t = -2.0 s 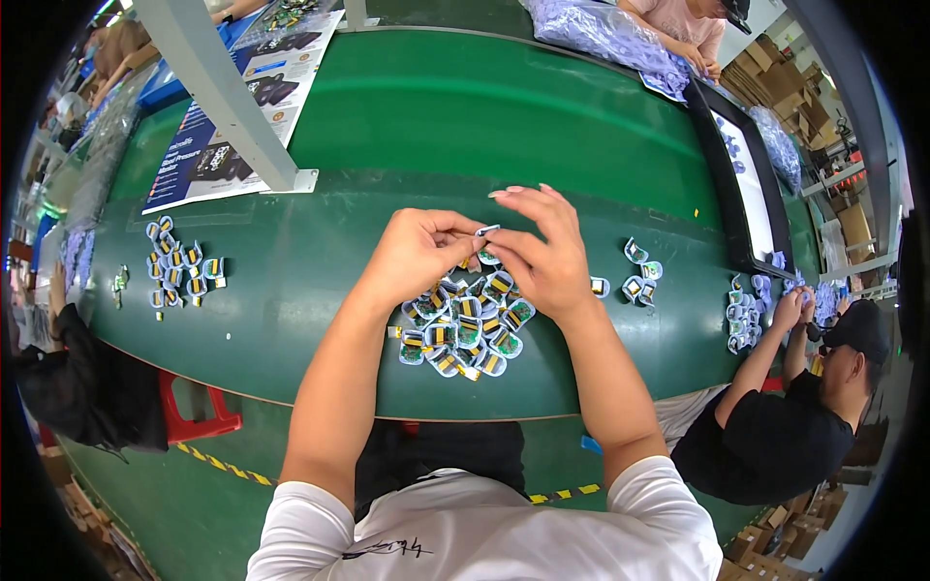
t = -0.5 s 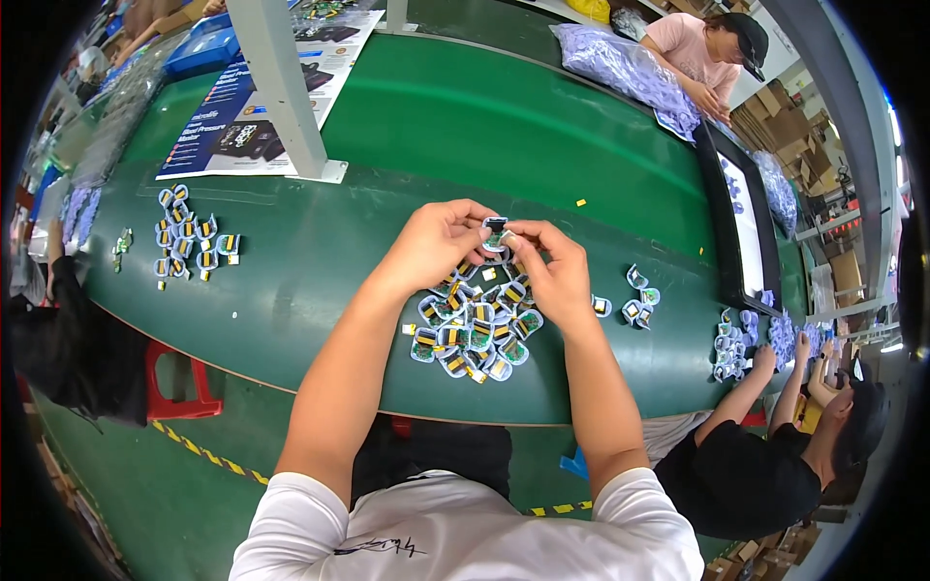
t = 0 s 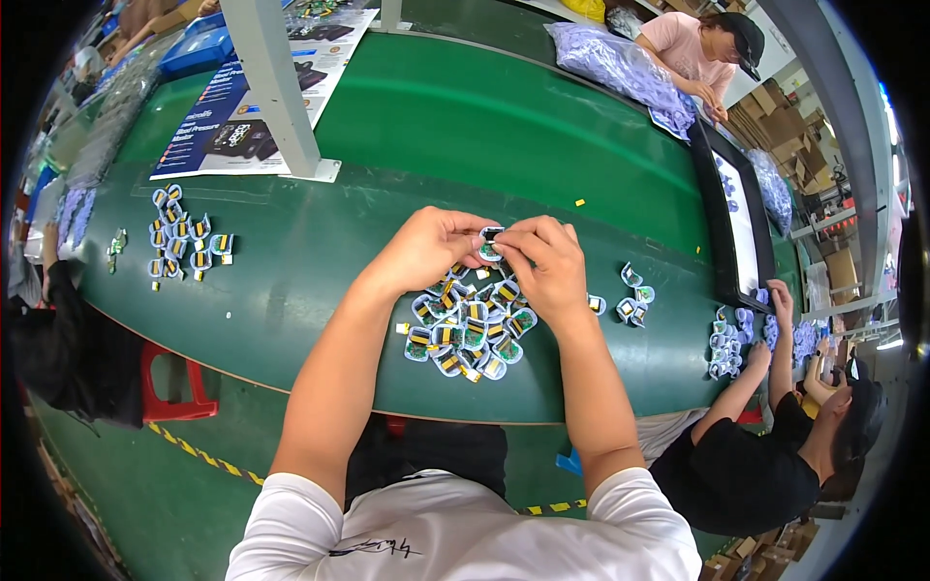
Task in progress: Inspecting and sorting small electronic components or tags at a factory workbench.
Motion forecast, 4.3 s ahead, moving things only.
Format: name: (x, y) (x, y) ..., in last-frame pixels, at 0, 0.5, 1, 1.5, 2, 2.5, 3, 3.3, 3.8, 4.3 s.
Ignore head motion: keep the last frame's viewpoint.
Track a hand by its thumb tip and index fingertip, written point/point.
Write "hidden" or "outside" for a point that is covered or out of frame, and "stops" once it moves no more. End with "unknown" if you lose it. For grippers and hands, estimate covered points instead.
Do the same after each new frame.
small white display housing with circuit board: (490, 244) (489, 230) (489, 236) (553, 217) (579, 244) (601, 268) stops
small white display housing with circuit board: hidden hidden hidden hidden (494, 251) (502, 231) (502, 233) (503, 239) (503, 240) (497, 229)
left hand: (484, 240)/(496, 229) (482, 230)/(492, 216) (481, 233)/(491, 221) (463, 221)/(471, 204) (486, 251)/(485, 235) (500, 236)/(499, 229) (485, 227)/(502, 214) (485, 231)/(508, 219) (489, 232)/(510, 218) (497, 229)/(501, 227)
right hand: (505, 247)/(504, 240) (511, 242)/(516, 235) (494, 256)/(500, 241) (550, 236)/(567, 221) (588, 255)/(603, 236) (519, 236)/(521, 223) (512, 258)/(517, 221) (508, 258)/(522, 221) (507, 259)/(522, 222) (509, 252)/(505, 226)

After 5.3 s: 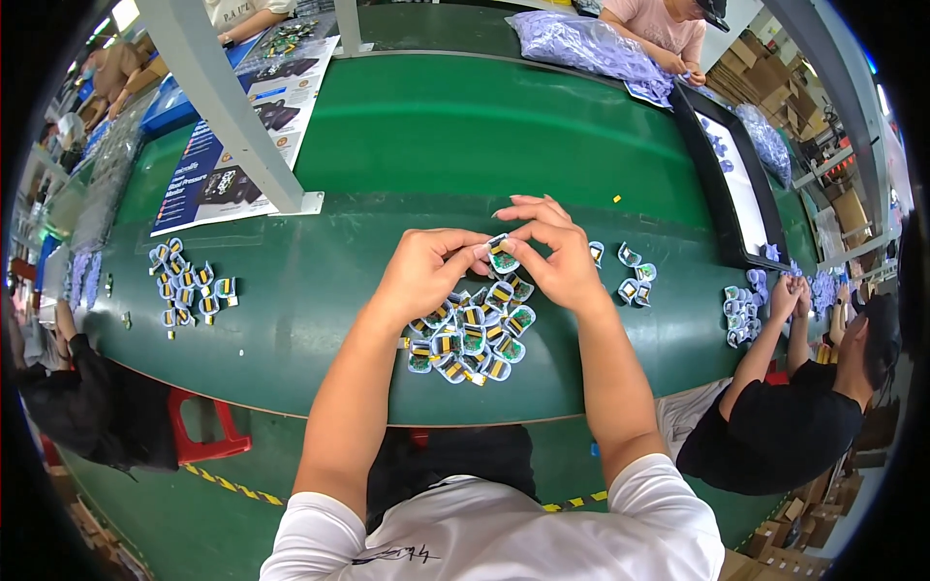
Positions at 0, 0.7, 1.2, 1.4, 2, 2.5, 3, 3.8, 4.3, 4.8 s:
small white display housing with circuit board: (501, 254) (486, 247) (473, 228) (463, 217) (470, 227) (481, 238) (485, 243) (478, 224) (486, 223) (568, 258)
small yellow backing strip: (497, 248) (480, 243) (533, 171) (528, 174) (576, 181) stops
left hand: (480, 249)/(490, 242) (479, 247)/(485, 237) (467, 227)/(470, 216) (457, 216)/(460, 206) (463, 223)/(468, 213) (472, 236)/(479, 219) (476, 244)/(483, 229) (469, 234)/(476, 216) (473, 231)/(476, 211) (497, 262)/(508, 236)
right hand: (511, 244)/(511, 243) (498, 248)/(503, 237) (544, 173)/(543, 168) (546, 182)/(542, 169) (492, 258)/(491, 242) (498, 245)/(497, 238) (497, 241)/(500, 237) (487, 248)/(488, 231) (522, 221)/(510, 200) (575, 254)/(579, 245)

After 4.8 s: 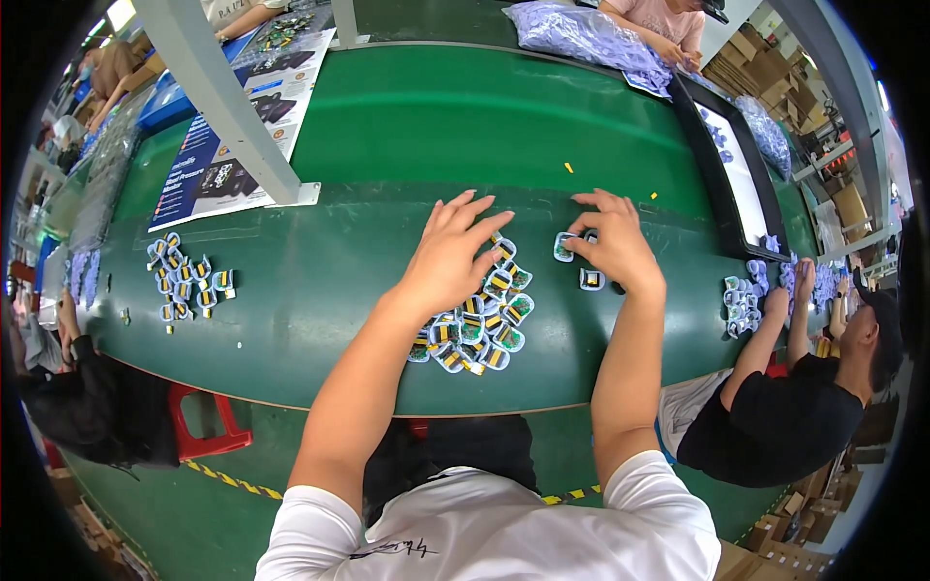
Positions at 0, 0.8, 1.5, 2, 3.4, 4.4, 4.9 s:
small white display housing with circuit board: hidden (478, 232) (478, 228) (482, 221) (500, 244) stops
left hand: (494, 251)/(505, 225) (480, 233)/(478, 231) (463, 220)/(476, 205) (467, 222)/(475, 204) (479, 239)/(492, 230) (476, 242)/(485, 232) (477, 241)/(485, 234)
right hand: (573, 243)/(577, 234) (494, 230)/(493, 218) (506, 233)/(500, 211) (499, 235)/(499, 212) (507, 236)/(503, 234) stops

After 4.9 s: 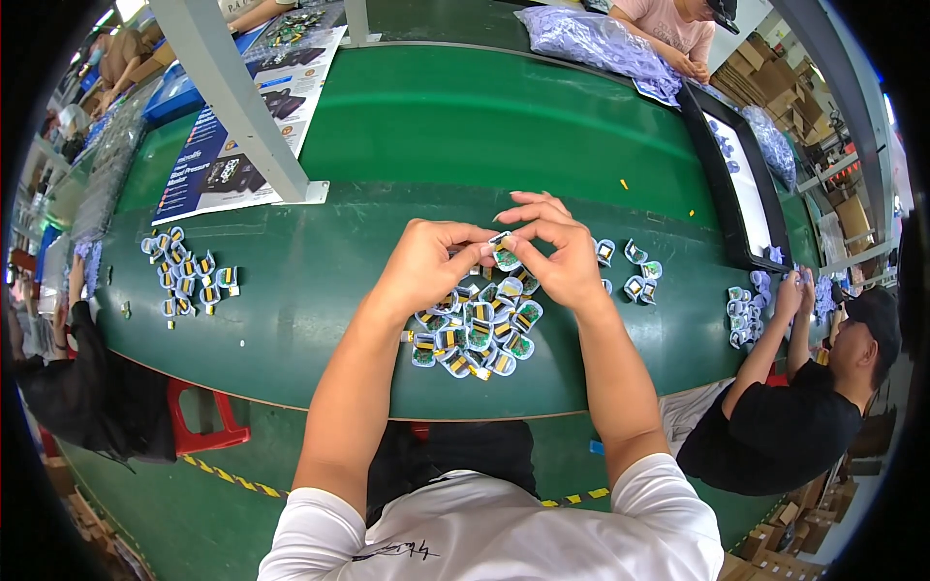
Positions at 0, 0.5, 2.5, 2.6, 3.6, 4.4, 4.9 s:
small white display housing with circuit board: (504, 251) (498, 243) (484, 232) (484, 232) (481, 233) (564, 242) (632, 253)
small yellow backing strip: (500, 245) (497, 239) (563, 182) stops
left hand: (488, 245)/(496, 238) (488, 241)/(495, 233) (474, 229)/(486, 218) (474, 229)/(487, 218) (476, 234)/(482, 219) (518, 295)/(515, 261) (514, 286)/(508, 271)
right hand: (513, 242)/(509, 243) (512, 238)/(512, 234) (498, 233)/(502, 225) (498, 234)/(502, 227) (484, 257)/(491, 238) (558, 251)/(571, 242) (624, 259)/(635, 245)

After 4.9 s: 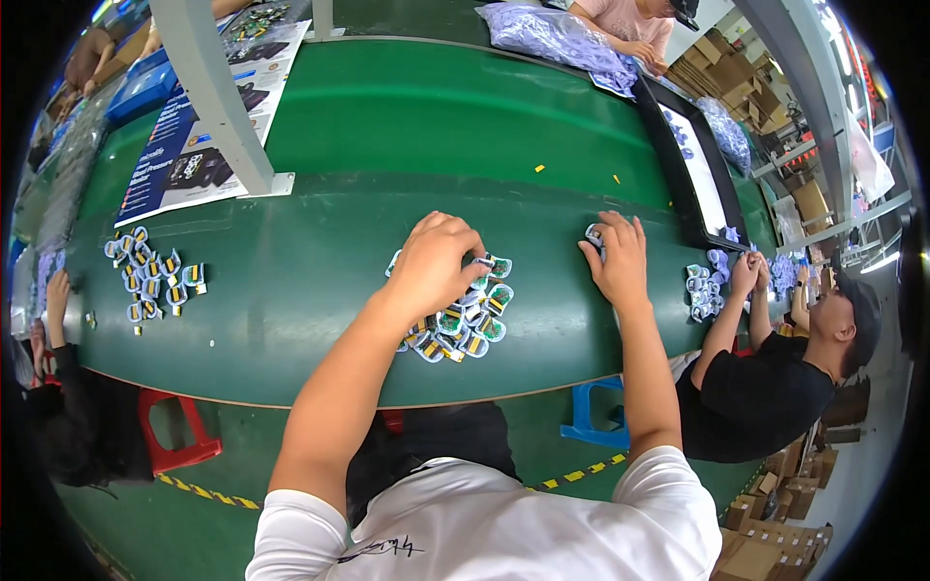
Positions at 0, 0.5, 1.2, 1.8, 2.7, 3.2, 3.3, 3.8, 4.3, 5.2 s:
small white display housing with circuit board: (480, 264) (463, 224) (467, 227) (467, 218) (472, 230) (476, 241) (476, 237) (488, 241) (485, 243) (460, 219)
small yellow backing strip: hidden hidden hidden hidden hidden hidden hidden (505, 226) (507, 228) (497, 173)
left hand: (482, 270)/(476, 256) (461, 222)/(458, 211) (469, 228)/(472, 221) (452, 222)/(463, 205) (466, 232)/(479, 214) (479, 242)/(484, 240) (477, 237)/(482, 235) (463, 235)/(472, 230) (464, 239)/(471, 236) (454, 219)/(453, 210)
right hand: (586, 242)/(596, 228) (475, 217)/(470, 196) (481, 222)/(474, 208) (459, 257)/(455, 224) (486, 236)/(490, 210) (483, 232)/(476, 222) (482, 229)/(478, 221) (492, 225)/(485, 227) (487, 228)/(483, 229) (501, 167)/(499, 162)

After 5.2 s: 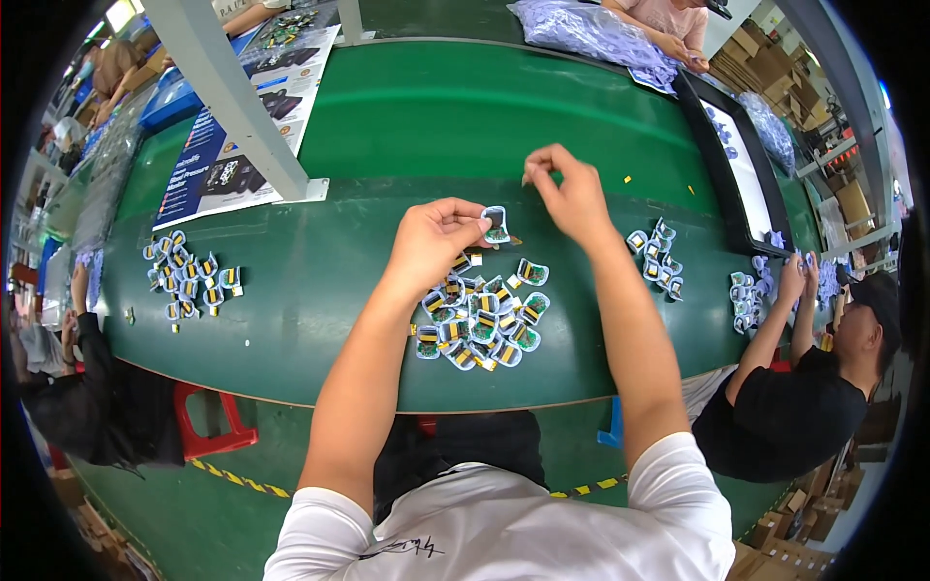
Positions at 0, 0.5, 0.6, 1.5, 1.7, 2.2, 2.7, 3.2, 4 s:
small white display housing with circuit board: (494, 225) (479, 203) (481, 206) (497, 230) (498, 228) (502, 232) (495, 220) (497, 212) (519, 233)
small yellow backing strip: (525, 180) (547, 155) stops
left hand: (487, 225)/(487, 216) (470, 204)/(472, 197) (471, 206)/(473, 199) (486, 224)/(492, 214) (487, 224)/(493, 214) (491, 230)/(497, 219) (483, 221)/(487, 207) (485, 220)/(489, 207) (499, 230)/(500, 221)
right hand: (536, 170)/(534, 165) (519, 230)/(515, 210) (510, 241)/(508, 222) (506, 239)/(503, 224) (512, 234)/(512, 222) (514, 231)/(515, 225) (517, 231)/(519, 215) (503, 237)/(503, 220) (528, 225)/(527, 207)

